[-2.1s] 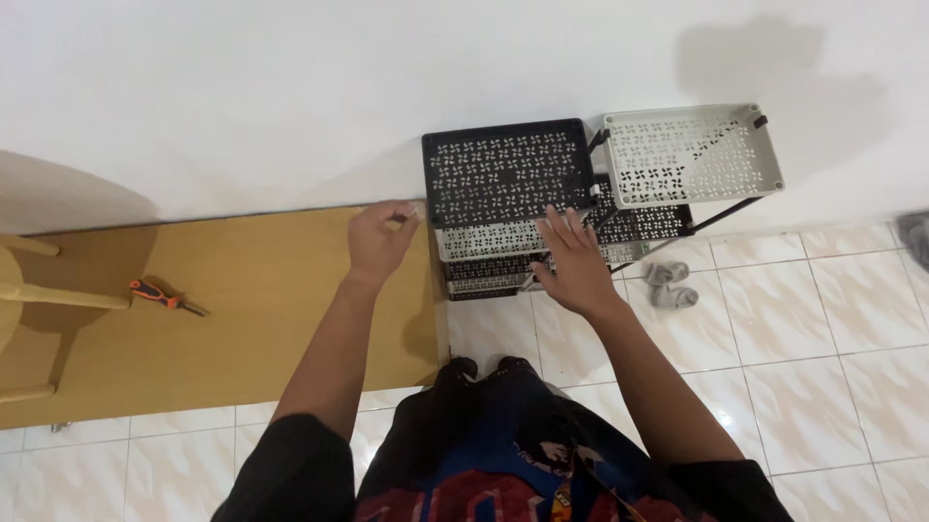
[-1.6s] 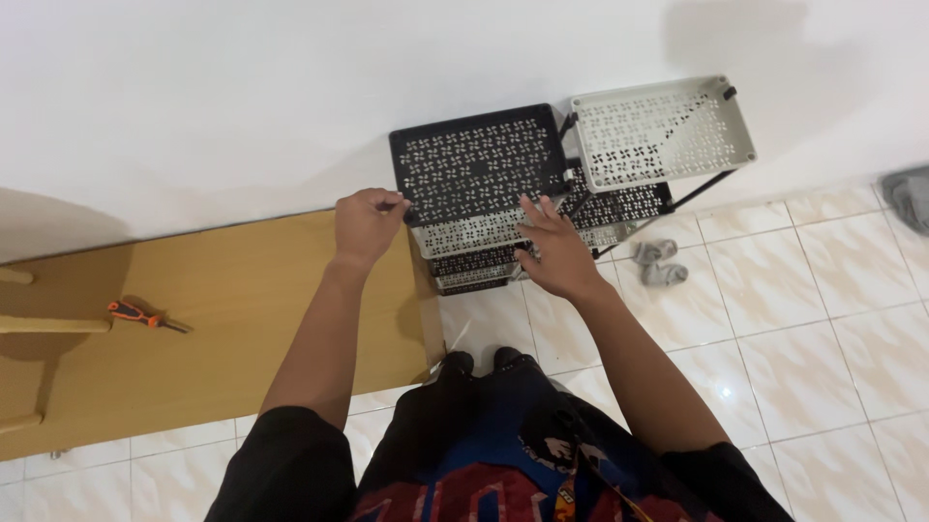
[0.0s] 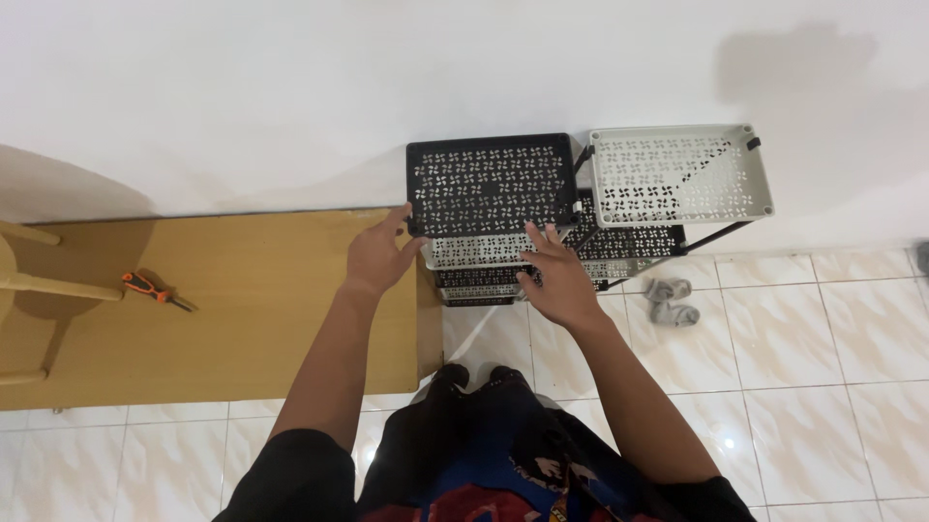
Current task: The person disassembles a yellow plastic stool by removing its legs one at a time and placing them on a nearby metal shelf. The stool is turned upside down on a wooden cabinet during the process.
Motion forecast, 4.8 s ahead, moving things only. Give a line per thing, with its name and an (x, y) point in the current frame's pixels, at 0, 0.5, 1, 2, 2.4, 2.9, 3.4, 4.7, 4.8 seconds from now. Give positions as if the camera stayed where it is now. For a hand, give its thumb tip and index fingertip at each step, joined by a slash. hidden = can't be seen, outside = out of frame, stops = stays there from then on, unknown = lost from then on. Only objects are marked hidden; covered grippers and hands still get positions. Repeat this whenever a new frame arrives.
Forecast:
left hand: (426, 240)/(407, 203) (427, 242)/(409, 208) (431, 263)/(405, 214) (394, 466)/(366, 436) outside outside outside outside outside
right hand: (523, 276)/(522, 258) (525, 278)/(526, 260) (522, 294)/(521, 256) (418, 427)/(402, 408) (316, 519)/(300, 499) outside/(226, 516) (116, 492)/(102, 478) outside outside

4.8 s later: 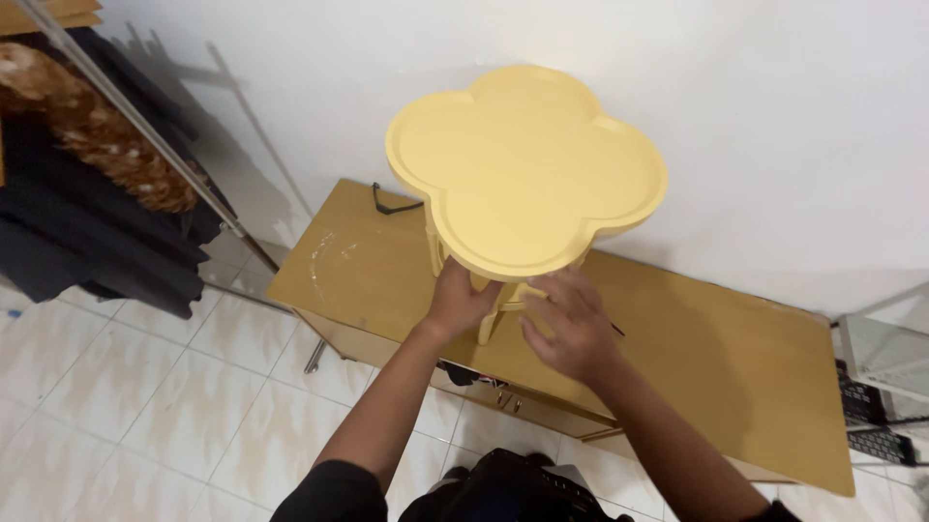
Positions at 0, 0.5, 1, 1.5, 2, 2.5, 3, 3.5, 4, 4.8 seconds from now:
yellow plastic stool with clover-shaped top: (518, 206) (516, 203) (513, 206) (504, 196) (485, 208) (455, 282) (477, 317) (482, 298) (475, 291) (469, 287)
yellow stool leg with black cap: (486, 326) (486, 326) hidden hidden hidden (286, 320) (319, 316) (343, 317) (350, 349) (413, 278)
yellow stool leg with black cap: (436, 255) (433, 252) (434, 254) (432, 256) (391, 240) (316, 200) (363, 219) (379, 222) (361, 231) (454, 140)
left hand: (502, 274)/(494, 248) (507, 260)/(518, 244) (512, 263)/(519, 245) (500, 275)/(510, 258) (518, 277)/(504, 247) (508, 313)/(507, 311) (520, 342)/(521, 337) (524, 334)/(534, 321) (442, 372)/(421, 381) (474, 299)/(466, 289)
right hand: (526, 318)/(526, 299) (531, 269)/(509, 239) (535, 261)/(511, 242) (531, 272)/(514, 245) (530, 288)/(509, 260) (548, 335)/(542, 318) (552, 364)/(549, 349) (553, 344)/(552, 325) (554, 353)/(554, 350) (565, 387)/(565, 382)

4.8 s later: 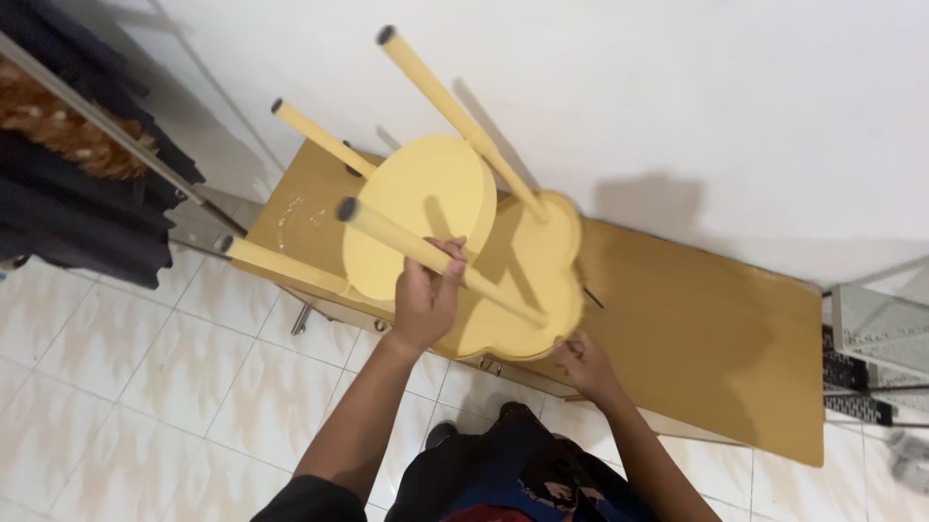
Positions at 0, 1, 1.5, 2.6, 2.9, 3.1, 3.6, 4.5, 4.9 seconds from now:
yellow plastic stool with clover-shaped top: (457, 244) (463, 244) (461, 238) (451, 232) (477, 235) (481, 233) (482, 224) stops
yellow stool leg with black cap: (395, 236) (523, 269) (523, 269) (529, 258) (534, 280) (532, 277) (534, 258) stops
yellow stool leg with black cap: (427, 84) (586, 138) stops
left hand: (458, 264)/(450, 252) (527, 299)/(515, 261) (516, 306)/(510, 273) (514, 305)/(515, 250) (518, 321)/(524, 272) (516, 321)/(522, 273) (525, 305)/(525, 245) stops
right hand: (557, 344)/(557, 338) (539, 371)/(538, 359) (536, 322)/(539, 298) (501, 252)/(512, 269) (507, 267)/(513, 282) (507, 262)/(507, 273) (507, 252)/(520, 266) (505, 252)/(516, 262) (499, 269)/(521, 270)

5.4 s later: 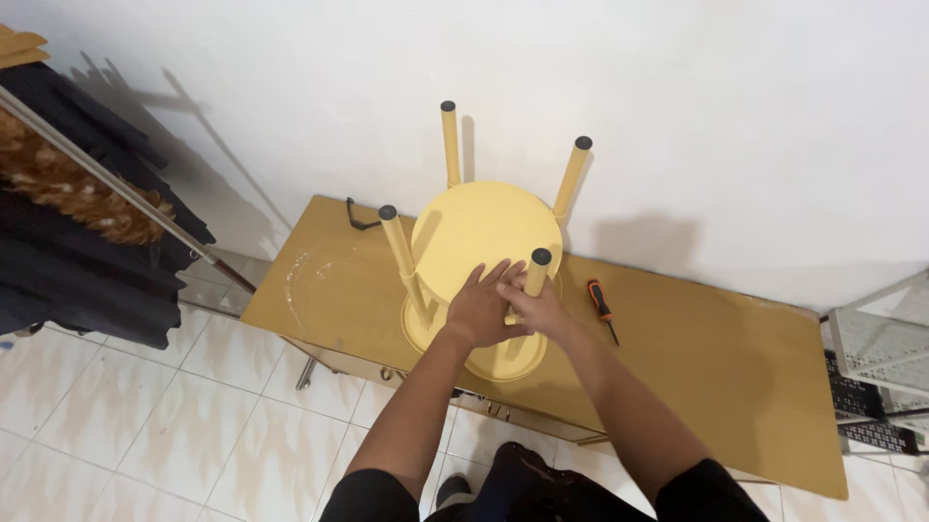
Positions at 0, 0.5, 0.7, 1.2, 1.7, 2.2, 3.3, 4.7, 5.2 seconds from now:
yellow plastic stool with clover-shaped top: (485, 261) (481, 263) (483, 262) (475, 268) (456, 252) stops
yellow stool leg with black cap: (533, 281) (533, 286) (552, 266) (619, 342) (661, 376) (636, 378) (680, 380) outside outside
left hand: (528, 334)/(524, 275) (526, 336)/(521, 280) (533, 333)/(518, 277) (535, 340)/(525, 278) (580, 379)/(573, 360) (580, 364)/(584, 357) (627, 382)/(617, 367) outside outside
right hand: (501, 287)/(519, 299) (505, 282)/(517, 299) (512, 272)/(522, 292) (608, 356)/(607, 349) (663, 410)/(660, 386) (663, 398)/(662, 372) (729, 412)/(729, 397) outside outside

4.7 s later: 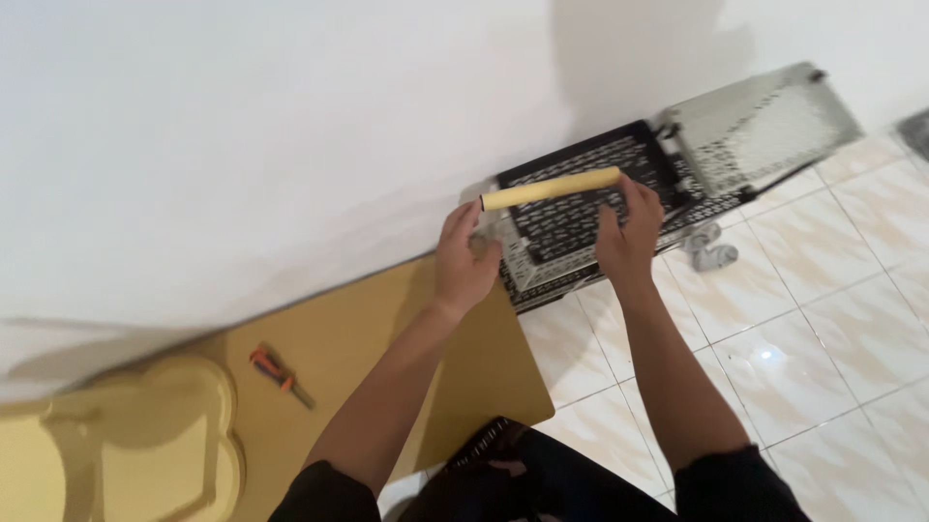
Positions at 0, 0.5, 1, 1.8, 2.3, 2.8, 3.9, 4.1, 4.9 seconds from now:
yellow plastic stool with clover-shaped top: (87, 464) (87, 464) (87, 464) (87, 464) (87, 464) (87, 464) (167, 453) (192, 446) (167, 442)
yellow stool leg with black cap: (552, 188) (552, 165) (523, 206) stops
left hand: (494, 240)/(476, 204) (532, 233)/(501, 194) (481, 350)/(463, 307) outside outside outside outside outside outside
right hand: (608, 209)/(618, 175) (602, 177)/(606, 151) (566, 260)/(572, 237) outside outside outside (142, 473)/(143, 446) (165, 472)/(170, 445) outside/(187, 500)

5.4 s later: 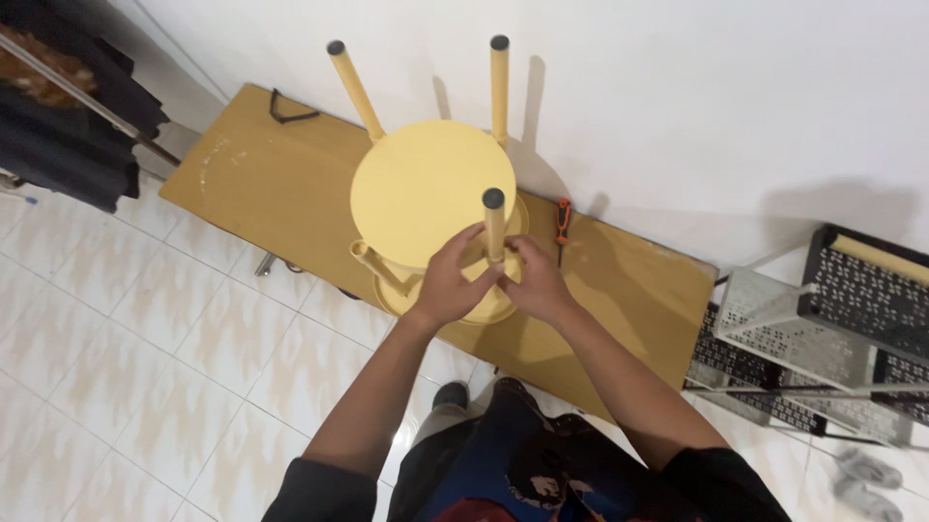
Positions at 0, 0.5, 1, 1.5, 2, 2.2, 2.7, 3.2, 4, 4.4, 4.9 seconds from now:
yellow stool leg with black cap: (495, 228) (503, 227) (503, 223) (505, 227) (518, 222) (510, 214) (498, 210) (491, 204) (485, 198) (482, 204) (505, 291)
left hand: (501, 267)/(484, 225) (535, 228)/(519, 239) (533, 216)/(527, 226) (530, 213)/(531, 220) (525, 247)/(523, 232) (518, 262)/(539, 244) (497, 242)/(498, 227) (505, 237)/(502, 229) (530, 237)/(519, 214) (534, 232)/(504, 206) (521, 257)/(537, 242)
right hand: (494, 271)/(504, 239) (488, 263)/(507, 205) (486, 264)/(498, 211) (486, 261)/(502, 208) (487, 252)/(502, 213) (492, 244)/(498, 208) (481, 252)/(500, 203) (476, 230)/(482, 217) (478, 237)/(495, 203) (474, 250)/(483, 221) (504, 315)/(491, 312)

